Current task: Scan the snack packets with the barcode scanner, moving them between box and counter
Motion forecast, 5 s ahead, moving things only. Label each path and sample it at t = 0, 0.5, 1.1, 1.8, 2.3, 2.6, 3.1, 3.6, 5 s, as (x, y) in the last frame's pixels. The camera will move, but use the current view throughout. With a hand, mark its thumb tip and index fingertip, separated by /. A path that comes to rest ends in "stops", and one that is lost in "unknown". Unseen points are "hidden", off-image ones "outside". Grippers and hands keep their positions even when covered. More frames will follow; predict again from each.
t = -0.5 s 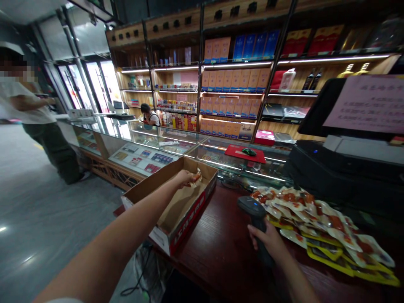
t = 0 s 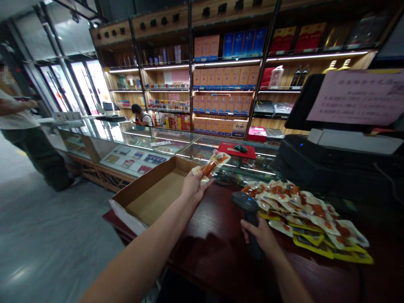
black handheld barcode scanner: (249, 210) (254, 211) (252, 211) (252, 213) (251, 213) (260, 213) (300, 217) (303, 219) (253, 209)
white and orange snack packet: (210, 167) (218, 198) (219, 197) (220, 189) (220, 190) (225, 186) (258, 184) (258, 185) hidden
left hand: (202, 172)/(201, 166) (214, 204)/(217, 203) (217, 203)/(212, 198) (214, 195)/(215, 190) (215, 196)/(216, 191) (224, 193)/(222, 190) (265, 188)/(256, 186) (261, 186)/(254, 184) (180, 208)/(175, 204)
right hand: (240, 220)/(246, 220) (246, 218)/(248, 215) (245, 218)/(246, 214) (244, 222)/(247, 219) (243, 222)/(246, 218) (251, 220)/(254, 216) (288, 222)/(288, 222) (292, 223)/(292, 223) (243, 217)/(250, 219)

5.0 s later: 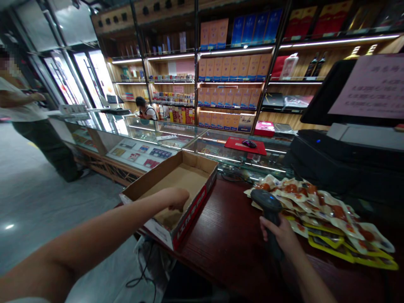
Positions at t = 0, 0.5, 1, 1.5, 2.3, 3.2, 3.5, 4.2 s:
black handheld barcode scanner: (270, 208) (279, 208) (283, 211) (280, 211) (268, 214) (263, 202) (265, 204) (278, 209)
white and orange snack packet: hidden hidden (257, 187) (233, 185) (230, 191) (185, 174) (184, 188) (184, 188)
left hand: (190, 204)/(185, 200) (241, 192)/(240, 191) (259, 190)/(257, 189) (225, 183)/(222, 186) (221, 188)/(220, 193) (181, 172)/(177, 166) (184, 172)/(179, 163) (244, 197)/(241, 181)
right hand: (259, 216)/(266, 218) (268, 214)/(271, 215) (278, 218)/(271, 211) (273, 219)/(270, 214) (262, 222)/(262, 219) (256, 214)/(260, 217) (258, 214)/(262, 218) (271, 216)/(267, 211)

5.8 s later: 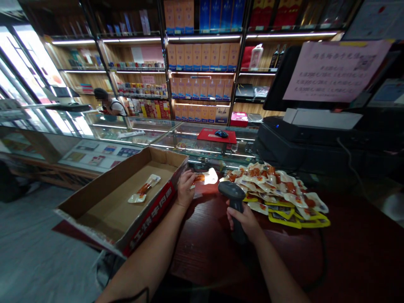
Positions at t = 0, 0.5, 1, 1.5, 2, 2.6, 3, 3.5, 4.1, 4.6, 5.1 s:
black handheld barcode scanner: (234, 198) (236, 199) (229, 192) (231, 193) (246, 195) (244, 195) (241, 196) (235, 199) (233, 198) (236, 197) (240, 191)
white and orange snack packet: (203, 178) (205, 177) (146, 167) (145, 182) (141, 188) stops
white and orange snack packet: hidden hidden hidden hidden hidden (221, 178) (200, 181) (200, 180) (200, 182) (171, 158) (153, 185)
left hand: (196, 182)/(199, 176) (191, 185)/(198, 175) (141, 165)/(147, 164) (143, 187)/(146, 183) (208, 180)/(208, 182) (218, 175)/(213, 178) (191, 178)/(189, 180) (190, 177)/(189, 178) (191, 178)/(189, 179) (159, 155)/(157, 152) (151, 161)/(145, 156)
right hand: (227, 207)/(228, 204) (225, 207)/(226, 201) (221, 203)/(226, 208) (223, 203)/(223, 198) (237, 202)/(237, 205) (236, 201)/(236, 203) (233, 203)/(233, 202) (228, 207)/(228, 203) (227, 207)/(227, 202) (228, 205)/(231, 208) (230, 200)/(233, 206)

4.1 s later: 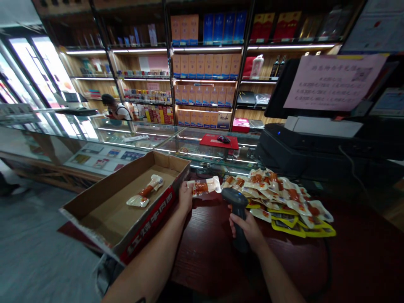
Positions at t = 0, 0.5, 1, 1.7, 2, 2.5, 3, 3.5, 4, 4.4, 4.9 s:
black handheld barcode scanner: (237, 205) (240, 203) (243, 197) (262, 207) (261, 206) (264, 209) (254, 208) (252, 208) (237, 211) (238, 211) (243, 209)
white and orange snack packet: (203, 187) (176, 163) (157, 189) stops
white and orange snack packet: hidden hidden hidden (228, 182) (228, 184) (224, 185) (211, 190) (205, 188) (202, 186) (202, 186) (176, 169)
left hand: (194, 183)/(192, 184) (164, 159)/(162, 157) (156, 165)/(150, 160) (223, 188)/(222, 192) (229, 186)/(222, 186) (225, 191)/(220, 187) (206, 190)/(206, 184) (207, 190)/(207, 186) (207, 188)/(204, 184) (207, 188)/(203, 184) (184, 169)/(180, 167)
right hand: (230, 213)/(230, 208) (232, 211)/(234, 215) (234, 206)/(236, 212) (253, 213)/(251, 209) (252, 214)/(250, 207) (255, 213)/(254, 210) (246, 216)/(246, 220) (244, 217)/(242, 209) (230, 223)/(231, 216) (231, 222)/(232, 217) (235, 221)/(238, 221)

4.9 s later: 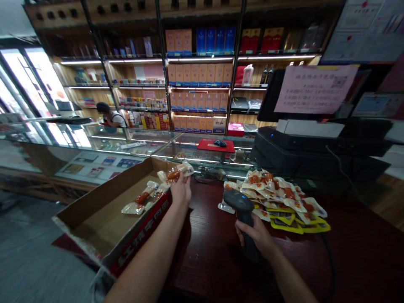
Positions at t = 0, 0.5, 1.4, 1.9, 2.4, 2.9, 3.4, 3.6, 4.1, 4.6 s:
black handheld barcode scanner: (242, 209) (250, 206) (257, 207) (254, 207) (249, 210) (247, 211) (247, 211) (249, 211) (250, 210) (256, 208)
white and orange snack packet: (175, 173) (163, 184) (163, 184) (163, 184) (163, 184) (163, 184) (163, 184) (163, 184) hidden hidden
white and orange snack packet: (227, 194) (227, 194) (234, 192) (221, 188) (213, 187) (214, 188) (212, 187) (199, 176) (163, 185) (163, 185)
right hand: (235, 220)/(238, 220) (242, 218)/(247, 223) (250, 216)/(250, 217) (247, 217)/(246, 209) (244, 219)/(241, 212) (242, 220)/(241, 216) (242, 220)/(239, 213) (243, 219)/(240, 212) (244, 218)/(242, 211) (249, 216)/(247, 210)

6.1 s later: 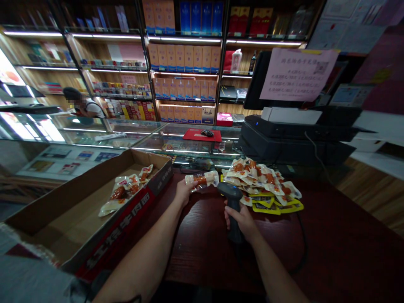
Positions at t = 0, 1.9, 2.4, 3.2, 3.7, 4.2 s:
black handheld barcode scanner: (232, 198) (223, 192) (237, 191) (254, 193) (252, 193) (245, 195)
shallow red cardboard box: (98, 210) (94, 211) (110, 210) (121, 210) stops
white and orange snack packet: (201, 180) (160, 173) stops
white and orange snack packet: hidden hidden hidden (237, 167) (215, 182) (208, 178)
left hand: (199, 182)/(196, 179) (175, 169)/(163, 166) (194, 173)/(184, 171) (244, 170)/(234, 170) (218, 176)/(213, 179) (204, 179)/(212, 180)
right hand: (224, 206)/(226, 203) (217, 204)/(216, 197) (230, 201)/(231, 207) (247, 201)/(244, 196) (244, 201)/(241, 197) (238, 204)/(237, 202)

